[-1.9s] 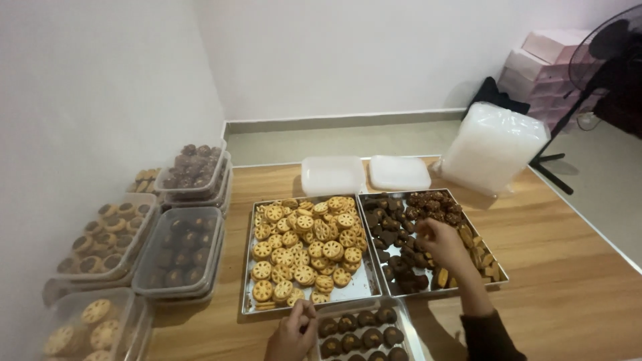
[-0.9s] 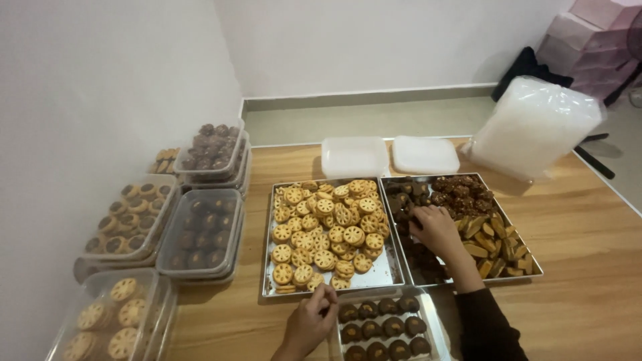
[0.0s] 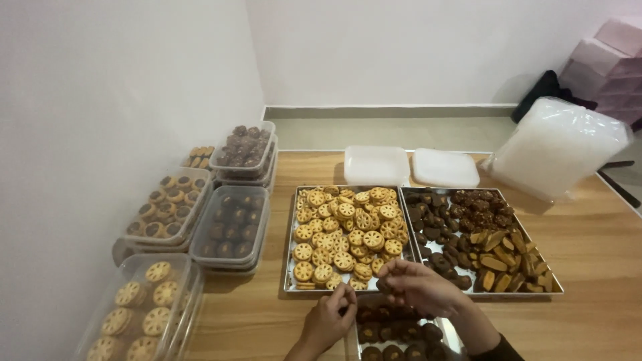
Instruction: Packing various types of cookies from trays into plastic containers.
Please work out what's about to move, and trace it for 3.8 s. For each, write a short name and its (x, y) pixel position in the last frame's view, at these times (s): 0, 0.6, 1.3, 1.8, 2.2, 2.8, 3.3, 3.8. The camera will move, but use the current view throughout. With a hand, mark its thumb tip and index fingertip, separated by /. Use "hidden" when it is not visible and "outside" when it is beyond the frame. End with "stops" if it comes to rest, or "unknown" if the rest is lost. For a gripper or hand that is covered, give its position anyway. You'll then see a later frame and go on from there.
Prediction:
round chocolate cookie: (384, 286) (366, 306) (364, 311) stops
right hand: (391, 282)/(381, 276) (372, 315)/(367, 304) (369, 322)/(372, 308) (374, 320)/(371, 309) (374, 322)/(370, 310) (461, 257)/(461, 248) (442, 259)/(460, 260) (449, 256)/(458, 252)

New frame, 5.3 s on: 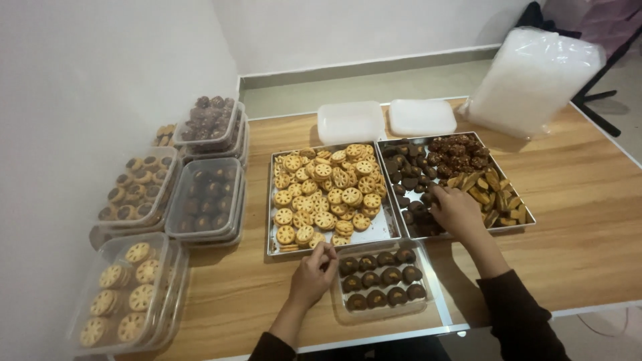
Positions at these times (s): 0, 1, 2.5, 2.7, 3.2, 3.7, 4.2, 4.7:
round chocolate cookie: (428, 199) (384, 262) (371, 261) (371, 260) (370, 261) (371, 260) (372, 261) (366, 264)
left hand: (336, 259)/(334, 259) (384, 280)/(374, 258) (355, 266)/(365, 258) (357, 270)/(364, 257) (366, 268)/(363, 257) (371, 271)/(366, 253) (364, 262)/(369, 259) (333, 258)/(331, 259)
right hand: (437, 207)/(432, 190) (387, 271)/(388, 263) (461, 260)/(461, 255) (460, 260)/(460, 255) (459, 260)/(459, 256) (461, 260)/(460, 256) (461, 260)/(461, 256) (466, 261)/(466, 255)

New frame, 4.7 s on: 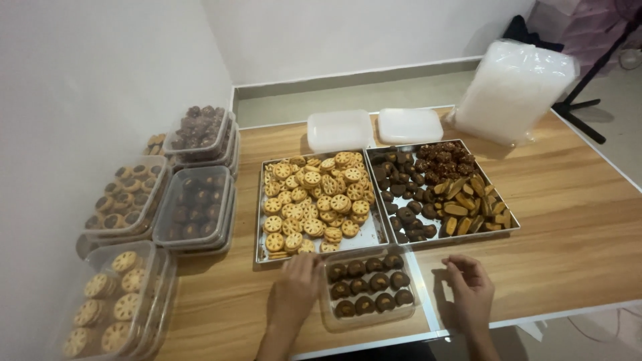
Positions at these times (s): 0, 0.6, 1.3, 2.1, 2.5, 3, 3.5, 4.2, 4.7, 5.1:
left hand: (320, 264)/(318, 266) (315, 271)/(310, 272) (318, 275)/(315, 276) stops
right hand: (450, 266)/(450, 260) (459, 224)/(460, 216) (402, 163)/(382, 148) (403, 198)/(402, 200) (392, 171)/(395, 169) (384, 173)/(386, 162) (387, 174)/(388, 168) (382, 190)/(383, 175) (381, 173)/(381, 168) (402, 210)/(401, 215)

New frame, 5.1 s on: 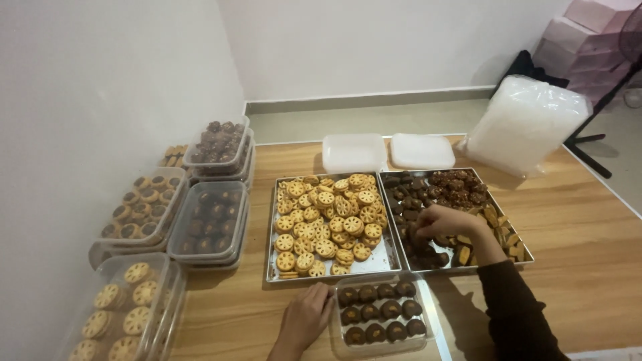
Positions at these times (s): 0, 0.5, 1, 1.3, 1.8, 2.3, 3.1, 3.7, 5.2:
round chocolate cookie: hidden hidden hidden hidden hidden hidden hidden (411, 181) (384, 297)
left hand: (333, 298)/(330, 301) (331, 297)/(329, 300) (331, 298)/(329, 301) (331, 297)/(330, 299) (333, 297)/(330, 300) (332, 297)/(329, 301) (332, 297)/(329, 301) (330, 299)/(329, 301) (380, 310)/(372, 300)
right hand: (419, 235)/(418, 240) (402, 201)/(417, 203) (403, 203)/(407, 203) (404, 201)/(410, 200) (412, 208)/(413, 205) (395, 208)/(388, 197) (408, 198)/(403, 192) (409, 182)/(408, 181) (388, 298)/(381, 295)

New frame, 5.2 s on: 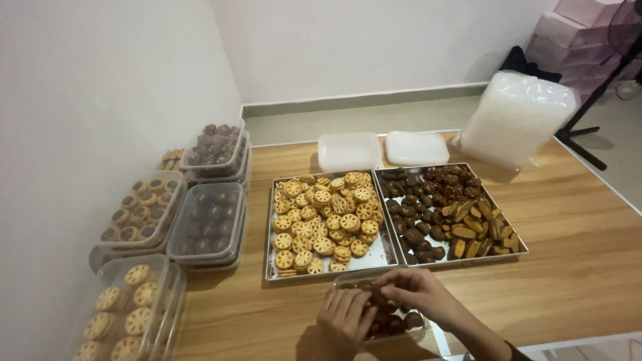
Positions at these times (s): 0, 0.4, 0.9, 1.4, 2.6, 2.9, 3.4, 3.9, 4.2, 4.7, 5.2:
round chocolate cookie: (379, 293) (387, 297) (401, 279) stops
round chocolate cookie: hidden hidden hidden hidden hidden hidden hidden hidden (401, 227) (379, 301) (388, 305)
left hand: (376, 306)/(368, 297) (373, 302)/(366, 301) (368, 304)/(370, 298) (332, 291)/(332, 283) (331, 293)/(331, 285) (331, 293)/(329, 285) (330, 293)/(328, 287) (331, 291)/(329, 287) (323, 289)/(324, 279) (388, 315)/(369, 288) (369, 319)/(360, 298)
right hand: (383, 294)/(377, 291) (381, 311)/(372, 288) (397, 288)/(388, 271) (393, 289)/(385, 271) (428, 238)/(423, 234) (414, 193)/(416, 194) (390, 187)/(396, 186) (408, 182)/(406, 183) (405, 222)/(403, 216) (388, 303)/(389, 291) (391, 314)/(387, 301)

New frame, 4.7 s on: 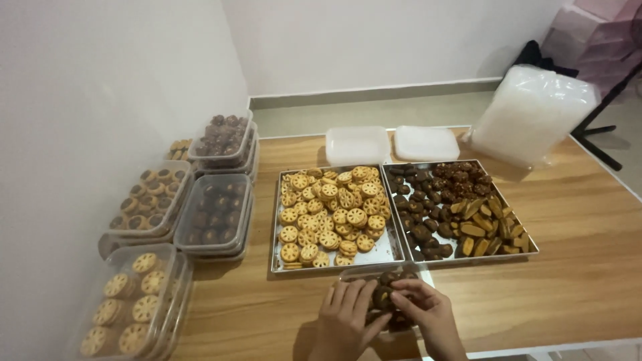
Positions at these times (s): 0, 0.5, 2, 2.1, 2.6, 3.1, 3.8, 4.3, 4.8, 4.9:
round chocolate cookie: hidden hidden hidden hidden hidden (415, 174) (399, 244) (380, 291) (371, 298) (371, 298)
left hand: (392, 312)/(373, 284) (372, 314)/(364, 293) (331, 281)/(322, 291) stops
right hand: (393, 299)/(393, 287) (396, 311)/(391, 297) (472, 262)/(471, 256) (462, 238)/(462, 231) (422, 173)/(422, 174) (415, 179)/(423, 172) (405, 242)/(393, 244) (389, 295)/(378, 288) (379, 303)/(369, 294) (376, 303)/(366, 294)

